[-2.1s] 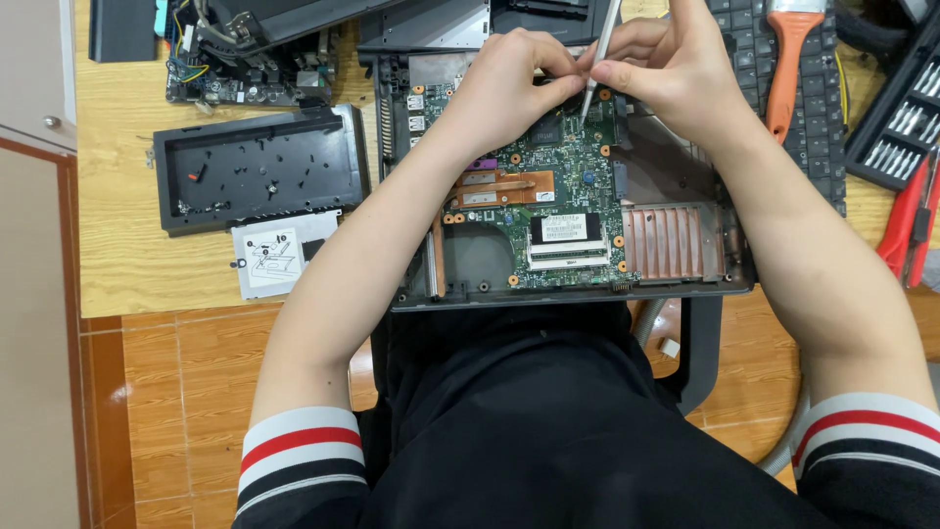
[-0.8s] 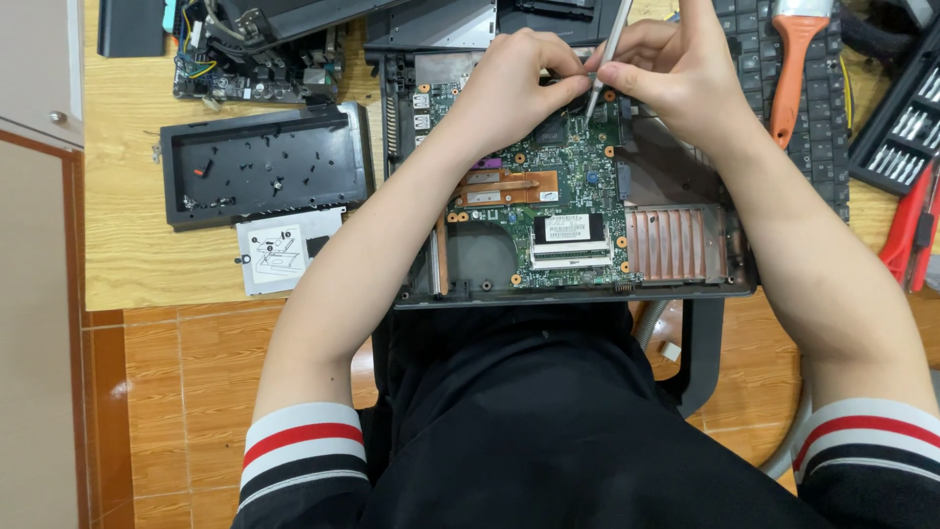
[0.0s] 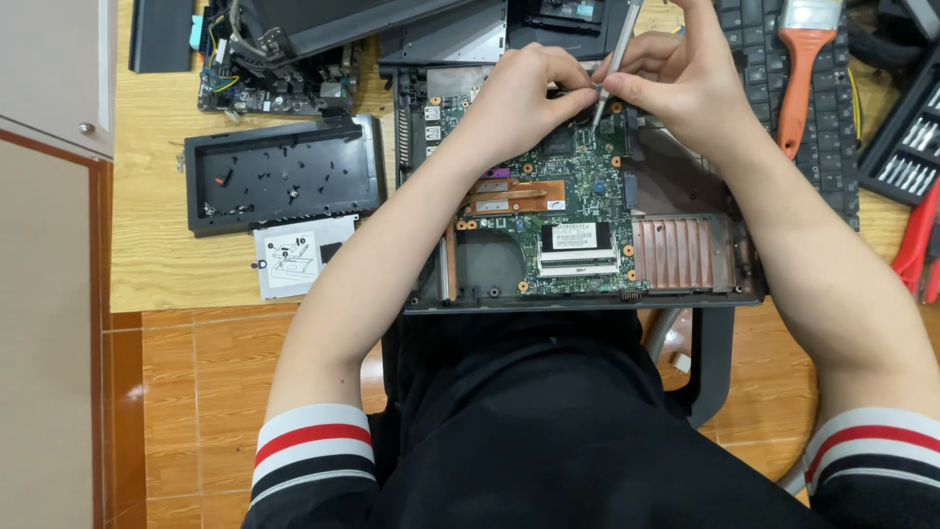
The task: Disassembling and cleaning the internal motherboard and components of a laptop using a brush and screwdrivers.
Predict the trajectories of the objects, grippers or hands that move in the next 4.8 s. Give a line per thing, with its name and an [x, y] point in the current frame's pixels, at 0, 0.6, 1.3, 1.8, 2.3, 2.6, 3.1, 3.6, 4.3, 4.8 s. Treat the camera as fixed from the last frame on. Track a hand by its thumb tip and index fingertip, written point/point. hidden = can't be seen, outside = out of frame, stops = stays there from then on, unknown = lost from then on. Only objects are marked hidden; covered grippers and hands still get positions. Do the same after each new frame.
silver precision screwdriver: [617, 60] [616, 60] [623, 63] [708, 85] [679, 122] [673, 125] [667, 125] [666, 122] stops
black plastic film flap: [592, 88] [590, 88] [594, 91] [594, 109] stops
right hand: [615, 83]/outside [612, 86]/outside [620, 84]/outside [680, 87]/[695, 87] [649, 119]/[642, 134] [645, 125]/[635, 124] [640, 120]/[628, 123] stops

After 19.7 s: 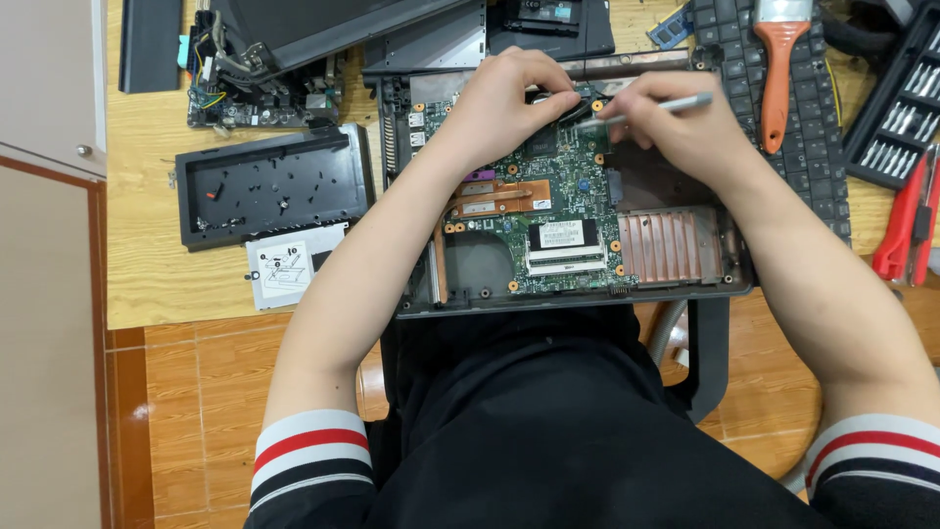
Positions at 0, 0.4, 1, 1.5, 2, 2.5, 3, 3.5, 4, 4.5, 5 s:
silver precision screwdriver: [646, 112] [645, 114] [647, 113] [645, 115] [659, 113] [685, 97] [661, 109] [651, 127] [647, 126] [632, 82] [606, 87]
black plastic film flap: [576, 110] [576, 111] [577, 112] [575, 112] [574, 112] [577, 127] [580, 131] [576, 141] stops
left hand: [573, 102]/[566, 96] [573, 101]/[566, 98] [574, 103]/[567, 97] [574, 104]/[566, 100] [574, 105]/[566, 101] [572, 111]/[574, 92] [579, 132]/[591, 73] [558, 90]/[576, 73] [553, 89]/[574, 74] [546, 91]/[579, 82] [545, 97]/[575, 85]
right hand: [622, 102]/[605, 118] [622, 99]/[606, 117] [622, 101]/[606, 117] [621, 104]/[606, 118] [632, 100]/[617, 120] [669, 65]/[647, 105] [643, 85]/[627, 112] [627, 109]/[615, 128] [627, 109]/[618, 125] [606, 75]/[607, 83] [572, 94]/[595, 91]

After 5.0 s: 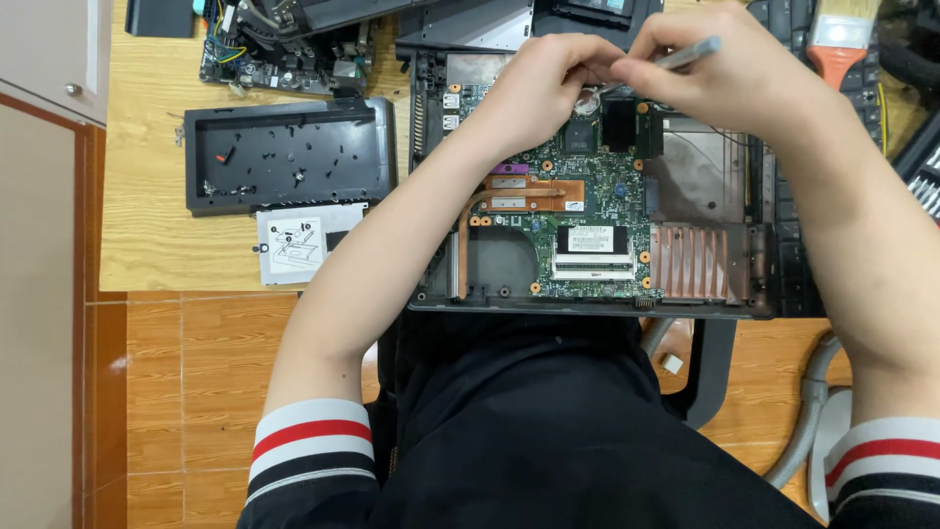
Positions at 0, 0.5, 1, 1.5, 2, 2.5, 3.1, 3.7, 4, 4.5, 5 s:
silver precision screwdriver: [656, 66] [631, 80] [647, 43] [633, 53] [620, 59] [625, 60] [626, 62] [627, 64] [625, 68] stops
left hand: [585, 69]/[621, 60] [577, 72]/[620, 49] [580, 71]/[613, 47] [566, 97]/[596, 78] [582, 114]/[598, 82] [581, 116]/[596, 88] [579, 117]/[593, 86] [581, 116]/[591, 82] [583, 112]/[587, 81] stops
right hand: [619, 70]/[642, 69] [600, 106]/[605, 86] [617, 65]/[626, 60] [610, 78]/[609, 65] [617, 55]/[621, 60] [631, 39]/[623, 47] [629, 51]/[621, 59] [627, 56]/[621, 61] [621, 59]/[623, 68] [631, 45]/[619, 55] [636, 36]/[622, 48]

